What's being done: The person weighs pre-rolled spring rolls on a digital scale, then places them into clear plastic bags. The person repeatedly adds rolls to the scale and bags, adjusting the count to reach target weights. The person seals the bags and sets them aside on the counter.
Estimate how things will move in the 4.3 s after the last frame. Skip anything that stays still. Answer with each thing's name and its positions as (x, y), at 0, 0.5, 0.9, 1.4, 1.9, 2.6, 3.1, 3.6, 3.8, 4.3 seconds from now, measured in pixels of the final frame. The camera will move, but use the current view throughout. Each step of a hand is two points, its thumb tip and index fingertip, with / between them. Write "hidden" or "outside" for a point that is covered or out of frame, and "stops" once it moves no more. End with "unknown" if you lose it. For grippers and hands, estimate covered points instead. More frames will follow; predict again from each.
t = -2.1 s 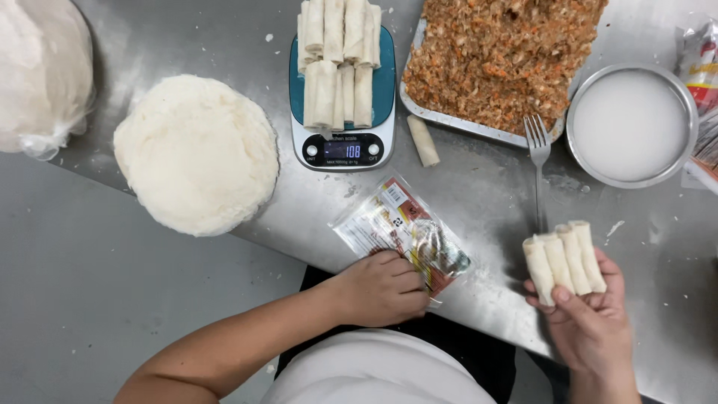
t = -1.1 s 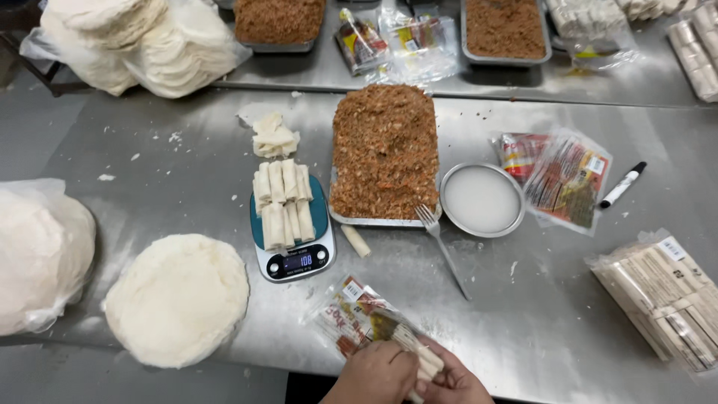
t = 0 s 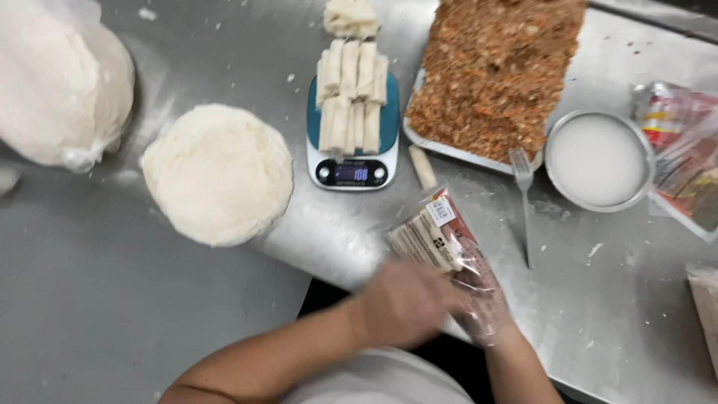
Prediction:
printed clear plastic bag: (447, 258) (407, 280) (403, 263) (411, 253) (395, 266) (395, 266) (415, 249) (413, 247) (409, 262) (400, 273)
bunch of four spring rolls: (426, 245) (381, 281) (381, 265) (377, 265) (373, 266) (373, 266) (376, 268) (379, 271) (380, 272) (377, 290)
pair of spring rolls: (423, 167) (423, 167) (423, 167) (423, 167) (361, 195) (403, 232) (431, 297) (471, 287) (433, 264) (390, 261)
left hand: (451, 299)/(451, 273) (379, 231)/(385, 239) (382, 225)/(386, 225) (397, 281)/(400, 230) (348, 191)/(353, 182) (389, 235)/(395, 209) (435, 321)/(424, 281) (449, 278)/(440, 261) (385, 292)/(382, 247) (434, 234)/(435, 233)
right hand: (446, 271)/(440, 232) (435, 350)/(415, 282) (417, 296)/(421, 249) (489, 234)/(491, 231) (365, 199)/(366, 173) (417, 250)/(419, 220) (439, 333)/(442, 273) (475, 305)/(481, 277) (449, 288)/(457, 275) (432, 280)/(427, 252)

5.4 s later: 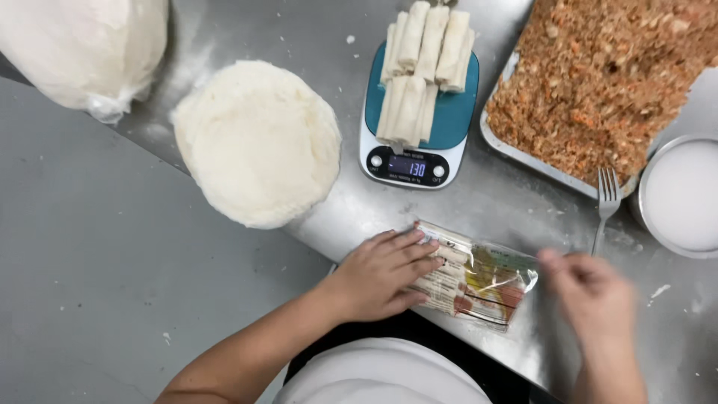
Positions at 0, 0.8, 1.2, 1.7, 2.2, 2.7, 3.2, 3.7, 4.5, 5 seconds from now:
printed clear plastic bag: (471, 277) (455, 285) (455, 285) (455, 285) (455, 285) (455, 285) (455, 285) (455, 285) (455, 285) (472, 282)
bunch of four spring rolls: hidden (440, 198) (447, 241) (382, 182) (381, 191) (412, 225) (421, 238) (361, 143) (511, 250) (548, 307)
left hand: (427, 292)/(441, 260) (435, 203)/(433, 175) (445, 248)/(447, 214) (402, 189)/(395, 157) (405, 194)/(398, 162) (425, 230)/(419, 208) (432, 246)/(435, 213) (398, 154)/(387, 135) (520, 274)/(510, 243) (475, 335)/(474, 263)
right hand: (542, 258)/(546, 273) (449, 217)/(467, 201) (454, 267)/(462, 234) (420, 163)/(417, 134) (447, 141)/(421, 96) (429, 234)/(435, 212) (437, 256)/(441, 225) (423, 135)/(435, 119) (498, 288)/(534, 238) (555, 340)/(542, 283)

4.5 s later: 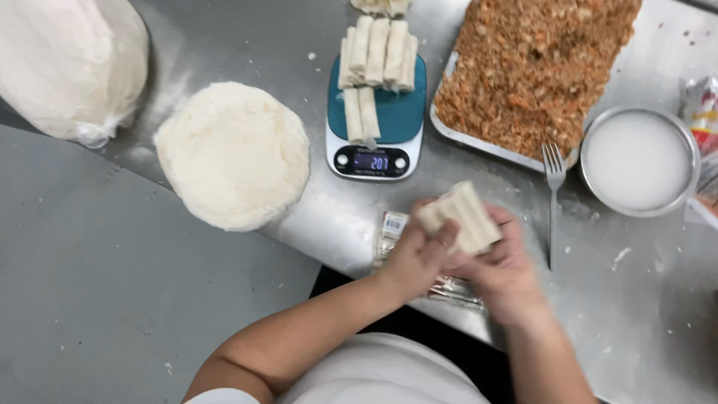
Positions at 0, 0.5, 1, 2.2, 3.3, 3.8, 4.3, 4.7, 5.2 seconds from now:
printed clear plastic bag: (432, 269) (439, 260) (437, 268) (446, 286) (447, 260) (437, 270) (433, 270) (450, 274) (619, 308)
bunch of four spring rolls: hidden hidden hidden hidden hidden hidden (402, 281) (416, 274) hidden
bunch of four spring rolls: (460, 220) (515, 279) (448, 288) (449, 293) hidden (448, 296) (447, 296) (459, 296) hidden
pair of spring rolls: (360, 116) (360, 116) (360, 116) (472, 223) (476, 317) (494, 283) (456, 261) (467, 264) hidden
left hand: (469, 239)/(466, 218) (448, 310)/(439, 242) (412, 320)/(429, 237) (475, 245)/(475, 214) (454, 331)/(450, 273) (423, 317)/(438, 265) (415, 316)/(424, 245) (403, 296)/(408, 231) unknown
right hand: (462, 262)/(490, 213) (527, 310)/(512, 259) (465, 313)/(454, 266) (478, 253)/(493, 232) (485, 341)/(474, 304) (491, 305)/(501, 274) (502, 313)/(506, 290) (490, 312)/(492, 323) unknown

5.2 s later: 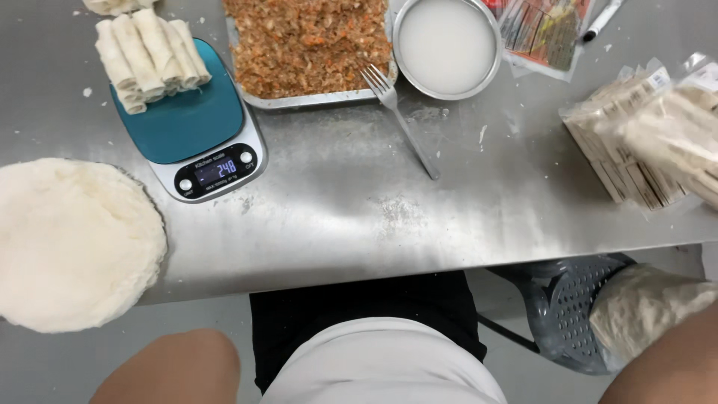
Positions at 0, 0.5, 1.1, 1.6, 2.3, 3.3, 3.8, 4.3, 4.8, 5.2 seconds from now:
printed clear plastic bag: (487, 195) (660, 133) (637, 143) stops
printed clear plastic bag: (547, 28) (547, 28) outside (315, 251) (308, 243) (300, 239) stops
stacked pile of spring rolls: (151, 58) (151, 58) (151, 58) (169, 62) (156, 126) stops
bunch of four spring rolls: hidden hidden hidden hidden hidden (235, 184) (265, 221) (191, 237) (223, 211) (233, 234)

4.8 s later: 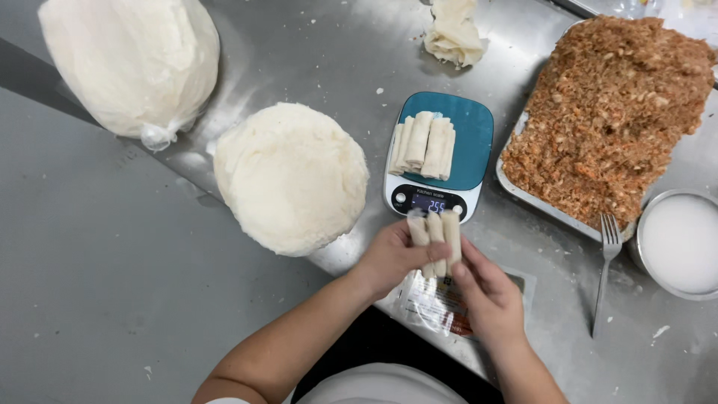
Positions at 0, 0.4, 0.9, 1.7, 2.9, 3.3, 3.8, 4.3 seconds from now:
printed clear plastic bag: (454, 301) (454, 301) (454, 301) (454, 301) (514, 304) (532, 326) (574, 315) (515, 374)
bunch of four spring rolls: (435, 240) (434, 264) (383, 217) (491, 280) (523, 388) (529, 340) (549, 294) (479, 354)
left hand: (447, 251)/(442, 231) (449, 277)/(442, 256) (412, 214)/(405, 185) (505, 282)/(504, 267) (542, 385)/(534, 378) outside outside (520, 309)/(513, 305)
right hand: (457, 265)/(465, 236) (451, 290)/(463, 258) (446, 173)/(462, 158) (490, 322)/(515, 267) outside/(543, 368) (525, 386)/(546, 341) (588, 309)/(553, 278) (506, 385)/(507, 359)

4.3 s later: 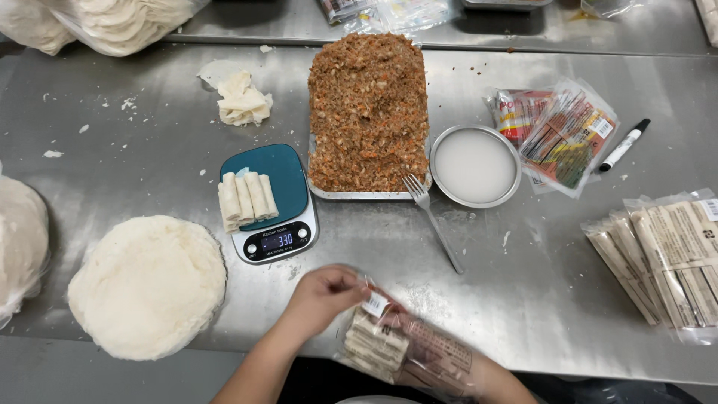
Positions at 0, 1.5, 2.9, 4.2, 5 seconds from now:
printed clear plastic bag: (406, 342) (371, 292) (371, 292) (371, 292) (359, 290)
bunch of four spring rolls: (376, 342) (344, 309) (344, 309) (344, 309) (327, 298)
pair of spring rolls: hidden hidden (262, 215) (358, 277) (446, 300)
left hand: (368, 288)/(363, 287) (259, 243)/(246, 220) (268, 229)/(264, 211) (360, 292)/(350, 258) (407, 297)/(404, 287)
right hand: (406, 356)/(396, 334) (268, 223)/(263, 205) (279, 209)/(276, 206) (361, 319)/(373, 265) (449, 319)/(445, 289)

